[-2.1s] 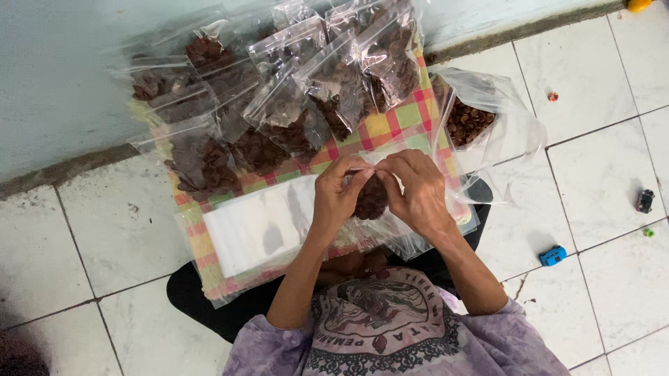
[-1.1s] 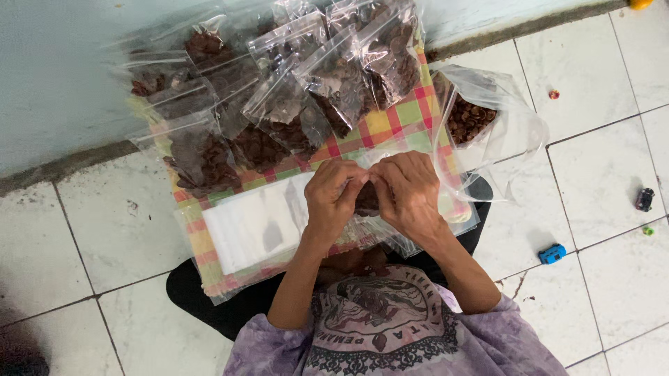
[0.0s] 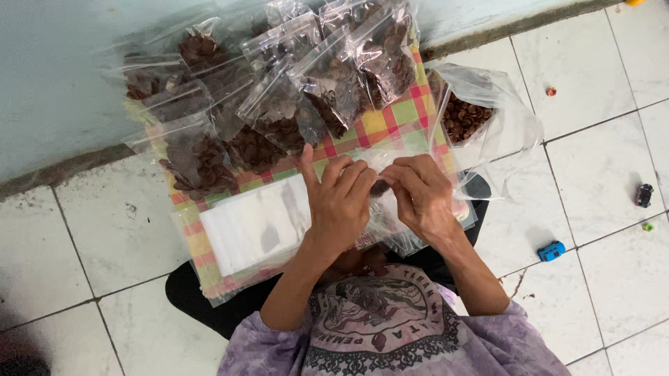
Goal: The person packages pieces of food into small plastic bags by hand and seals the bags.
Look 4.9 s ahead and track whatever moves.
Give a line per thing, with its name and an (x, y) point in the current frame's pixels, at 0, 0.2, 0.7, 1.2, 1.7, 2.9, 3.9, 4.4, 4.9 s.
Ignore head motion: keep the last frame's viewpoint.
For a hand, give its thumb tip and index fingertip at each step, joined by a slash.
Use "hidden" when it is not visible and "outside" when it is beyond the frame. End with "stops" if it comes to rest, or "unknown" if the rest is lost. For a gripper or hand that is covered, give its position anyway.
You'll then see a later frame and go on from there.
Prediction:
small zip bag filled with chocolate cereal: (377, 188) (375, 187) (383, 189) (375, 190) (374, 190) (350, 189) (255, 149) (262, 149) (262, 149)
left hand: (371, 177)/(373, 174) (368, 170)/(368, 168) (384, 175)/(379, 179) (370, 173)/(364, 173) (367, 172)/(367, 176) (338, 179)/(344, 177) (270, 158)/(237, 136) (350, 178)/(346, 154) (334, 189)/(327, 169)
right hand: (389, 173)/(384, 174) (385, 172)/(381, 170) (390, 175)/(385, 175) (383, 177)/(381, 168) (378, 171)/(376, 175) (353, 169)/(351, 170) (319, 179)/(318, 145) (373, 219)/(389, 183) (371, 214)/(385, 181)

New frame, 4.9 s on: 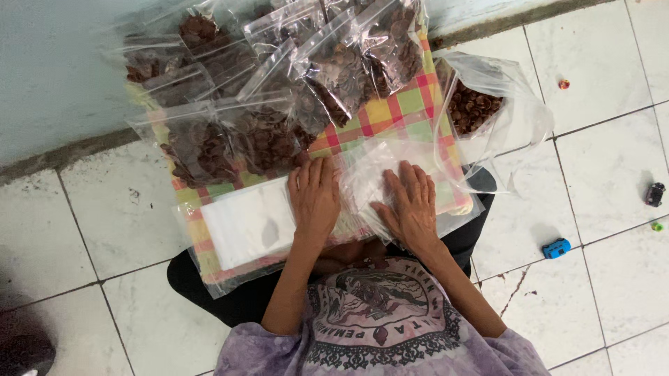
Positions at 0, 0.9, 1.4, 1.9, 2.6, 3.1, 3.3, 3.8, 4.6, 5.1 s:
small clear zip bag: (374, 180) (374, 180) (378, 165) (347, 125) (355, 137) (366, 125) (368, 126) (366, 128) (368, 117) (368, 85)
left hand: (335, 178)/(329, 157) (364, 173)/(352, 155) (366, 178)/(364, 176) (307, 142)/(307, 138) (322, 148)/(308, 132) (368, 146)/(371, 133) (368, 147)/(371, 138) (375, 151)/(375, 149) (366, 137)/(365, 148) (358, 108)/(343, 49)
right hand: (373, 204)/(388, 171) (396, 188)/(400, 162) (395, 188)/(402, 162) (394, 182)/(405, 155) (394, 137)/(388, 133) (379, 150)/(381, 129) (384, 147)/(384, 128) (377, 153)/(378, 136) (397, 127)/(388, 120) (394, 106)/(380, 96)

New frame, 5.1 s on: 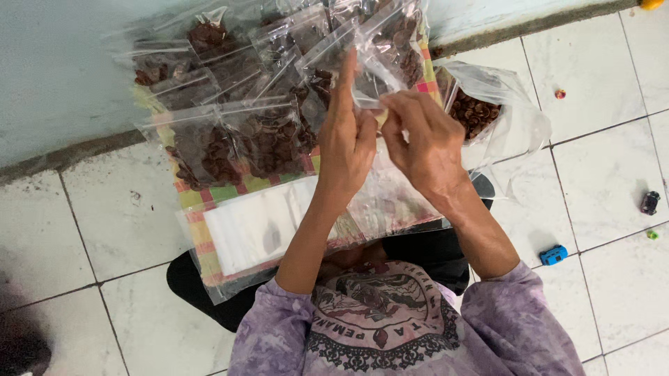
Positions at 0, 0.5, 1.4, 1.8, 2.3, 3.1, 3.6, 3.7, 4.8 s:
small clear zip bag: (376, 89) (369, 87) (358, 114) (362, 148) (356, 140) (349, 148) (353, 144) (356, 141) (395, 147)
left hand: (363, 112)/(349, 55) (356, 147)/(362, 97) (346, 117)/(341, 93) (330, 115)/(353, 99) (327, 125)/(334, 104) (334, 127)/(346, 110) (343, 132)/(355, 125) (347, 133)/(360, 126) (398, 215)/(409, 112)
right hand: (398, 110)/(385, 100) (407, 109)/(387, 95) (398, 138)/(374, 128) (386, 145)/(370, 153) (389, 153)/(392, 121) (384, 152)/(383, 136) (398, 141)/(390, 133) (397, 141)/(389, 131) (385, 147)/(395, 141)

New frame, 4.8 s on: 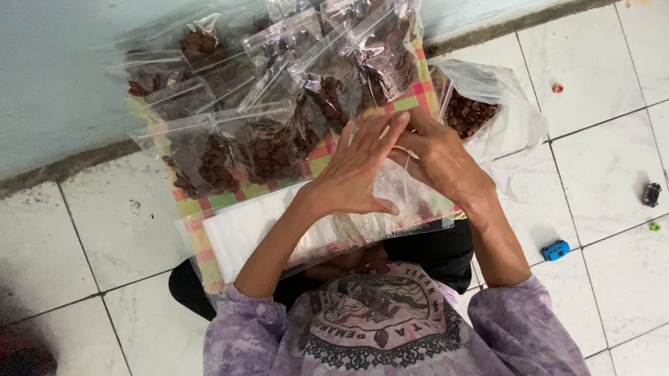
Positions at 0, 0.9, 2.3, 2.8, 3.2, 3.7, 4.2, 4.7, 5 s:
small clear zip bag: (392, 151) (386, 138) (380, 138) stops
handful of chocolate cereal pieces: hidden hidden hidden (461, 129) (468, 130) (425, 141) (403, 132) (389, 134) (368, 149)
left hand: (397, 219)/(404, 116) (397, 148)/(373, 104) (396, 148)/(370, 102) (395, 150)/(370, 104) (395, 151)/(372, 104) (397, 154)/(373, 105) stops
right hand: (381, 152)/(391, 146) (462, 165)/(454, 158) (429, 112)/(428, 94) (445, 112)/(457, 105) (448, 141)/(462, 118) (409, 154)/(414, 126) (398, 146)/(392, 125) (394, 142)/(387, 126) (392, 147)/(384, 129)

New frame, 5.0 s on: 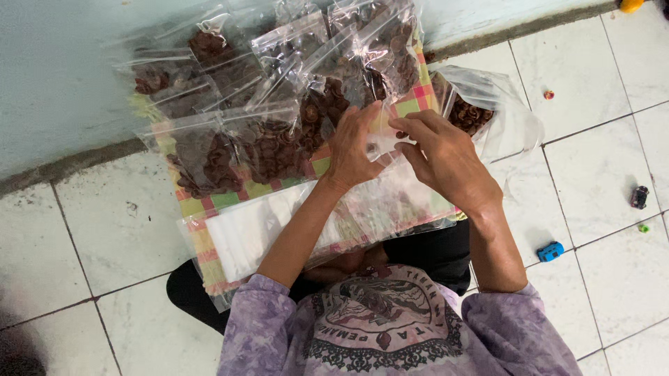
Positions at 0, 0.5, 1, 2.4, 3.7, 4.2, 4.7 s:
handful of chocolate cereal pieces: hidden hidden hidden hidden (427, 133) (401, 131) (397, 132)
right hand: (399, 144)/(391, 126) (475, 140)/(464, 131) (461, 100)/(458, 93) (458, 110)/(460, 103) (413, 144)/(414, 130) (395, 139)/(393, 130) (393, 136)/(393, 129)

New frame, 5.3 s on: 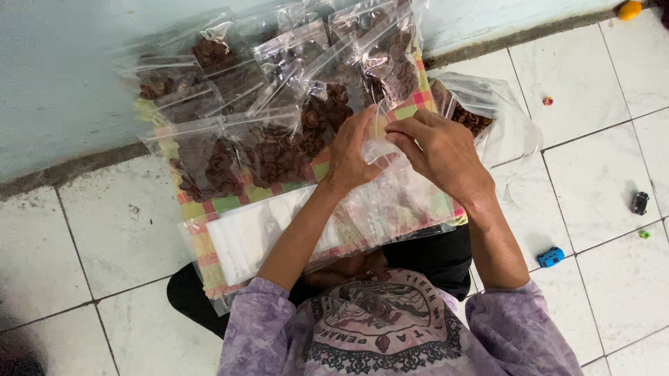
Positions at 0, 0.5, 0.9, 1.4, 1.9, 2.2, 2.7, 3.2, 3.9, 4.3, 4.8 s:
small clear zip bag: (379, 143) (378, 143) (379, 143) (381, 142) (389, 142) (399, 135) (400, 135) (401, 146) (399, 152) (397, 153) (395, 158)
handful of chocolate cereal pieces: hidden hidden hidden hidden hidden hidden hidden (459, 139) (459, 147) (429, 138) (424, 144)
left hand: (396, 157)/(374, 106) (396, 158)/(373, 107) (396, 156)/(372, 105) (394, 157)/(374, 107) (404, 154)/(383, 104) (417, 152)/(393, 97) (422, 150)/(390, 94) (418, 161)/(389, 109) (421, 165)/(393, 116) (416, 166)/(392, 116) (411, 181)/(397, 120)
right hand: (390, 134)/(393, 130) (389, 134)/(388, 127) (392, 136)/(395, 134) (448, 129)/(444, 129) (451, 116)/(453, 109) (435, 130)/(443, 120) (442, 125)/(450, 118) (456, 119)/(459, 119) (462, 154)/(458, 134) (422, 142)/(418, 130) (421, 151)/(412, 141)

